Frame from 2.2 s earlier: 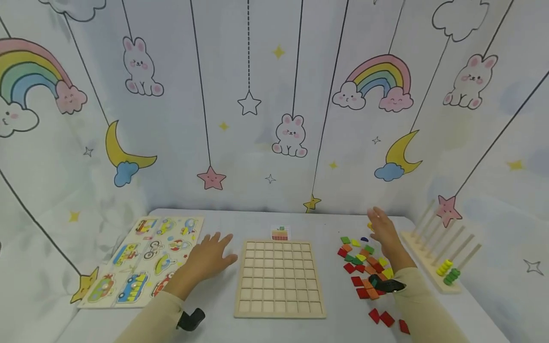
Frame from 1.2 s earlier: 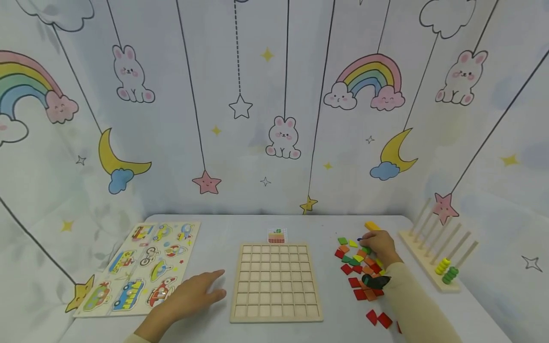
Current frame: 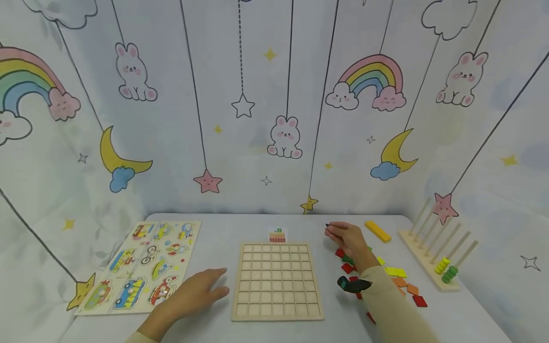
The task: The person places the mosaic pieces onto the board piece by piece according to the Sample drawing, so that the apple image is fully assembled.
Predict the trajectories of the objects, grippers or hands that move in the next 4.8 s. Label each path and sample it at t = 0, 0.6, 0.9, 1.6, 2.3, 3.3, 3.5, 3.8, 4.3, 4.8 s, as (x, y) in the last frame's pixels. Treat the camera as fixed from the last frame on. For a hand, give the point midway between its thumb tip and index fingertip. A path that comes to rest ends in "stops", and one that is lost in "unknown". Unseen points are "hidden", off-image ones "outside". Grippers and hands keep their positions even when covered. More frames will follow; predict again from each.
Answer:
dark blue half-round mosaic piece: (327, 225) (281, 237) (286, 236) (281, 240) (268, 252) (265, 257) stops
dark green quarter-circle mosaic piece: (347, 258) (347, 258) (347, 258) (347, 258) (347, 258) (347, 258) (347, 258) (347, 258) (346, 257) (350, 245)
left hand: (229, 282) (237, 286) (239, 288) (243, 296) unknown
right hand: (331, 227) (283, 240) (286, 239) (283, 243) (267, 255) (325, 226) (367, 228) (381, 240) (350, 257) (348, 245)

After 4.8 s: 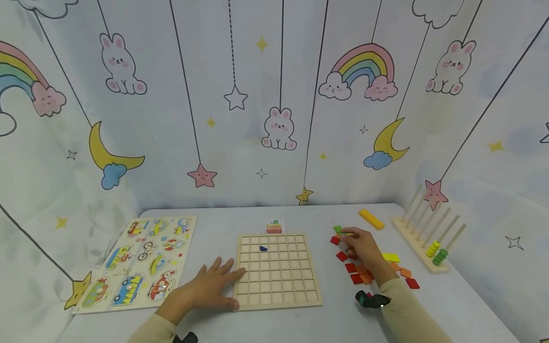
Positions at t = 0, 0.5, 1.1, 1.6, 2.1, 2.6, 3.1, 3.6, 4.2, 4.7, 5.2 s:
dark green quarter-circle mosaic piece: (345, 234) (313, 235) (276, 236) (274, 239) stops
light green mosaic piece: (361, 237) (361, 237) (361, 237) (361, 237) (361, 237) (361, 237) (361, 237) (361, 236) (358, 226) (285, 235) (282, 238)
right hand: (343, 234) (323, 225) (276, 236) (274, 239) (276, 241) (286, 238) (360, 220) (368, 237) (359, 224) (288, 234) (283, 239)

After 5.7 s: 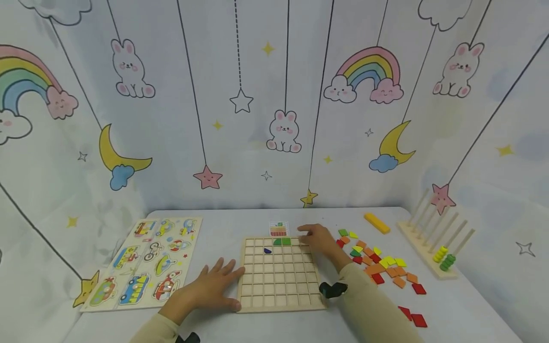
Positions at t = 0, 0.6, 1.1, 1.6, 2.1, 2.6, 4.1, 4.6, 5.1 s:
dark green quarter-circle mosaic piece: (355, 253) (354, 247) (353, 242) (335, 234) (289, 246) stops
right hand: (301, 235) (358, 256) (358, 242) (339, 233) (294, 241) (290, 247) (296, 238) (351, 231) (349, 235)

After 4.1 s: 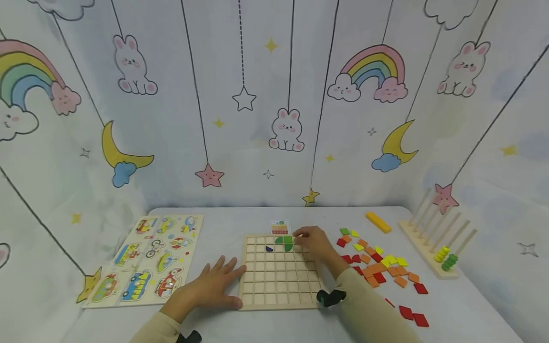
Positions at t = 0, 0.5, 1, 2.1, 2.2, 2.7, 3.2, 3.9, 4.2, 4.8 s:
light green mosaic piece: (345, 232) (345, 232) (346, 232) (297, 230) (287, 236) (279, 246) stops
right hand: (298, 237) (353, 231) (351, 234) (300, 231) (290, 236) (279, 249) (283, 245) (392, 236) (396, 239) (390, 249)

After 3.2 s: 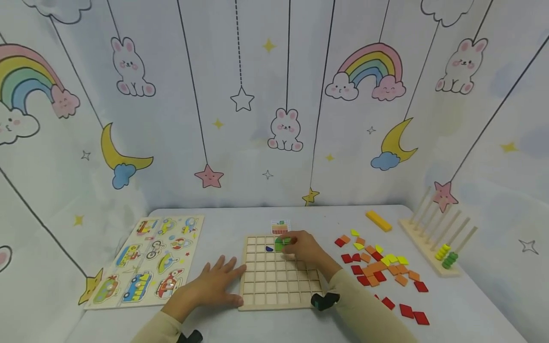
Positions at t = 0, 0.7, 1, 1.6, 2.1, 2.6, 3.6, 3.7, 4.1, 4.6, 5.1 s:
yellow square mosaic tile: (354, 232) (354, 232) (354, 232) (354, 232) (354, 232) (356, 230) (345, 215) (339, 215) (303, 221) (257, 248) (250, 255)
right hand: (283, 245) (393, 235) (396, 237) (390, 247) (402, 251) (357, 230) (344, 214) (337, 214) (303, 222) (259, 247) (253, 257)

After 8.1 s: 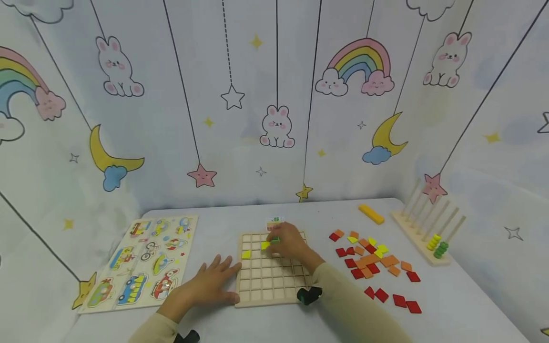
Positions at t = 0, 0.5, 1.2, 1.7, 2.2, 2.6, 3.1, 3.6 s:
yellow square mosaic tile: (265, 245) (255, 253) stops
yellow square mosaic tile: (372, 242) (372, 242) (374, 241) (376, 240) (382, 223) (354, 220) (274, 242) (264, 252)
right hand: (269, 247) (257, 254) (363, 232) (377, 242) (382, 222) (352, 219) (273, 244) (264, 252)

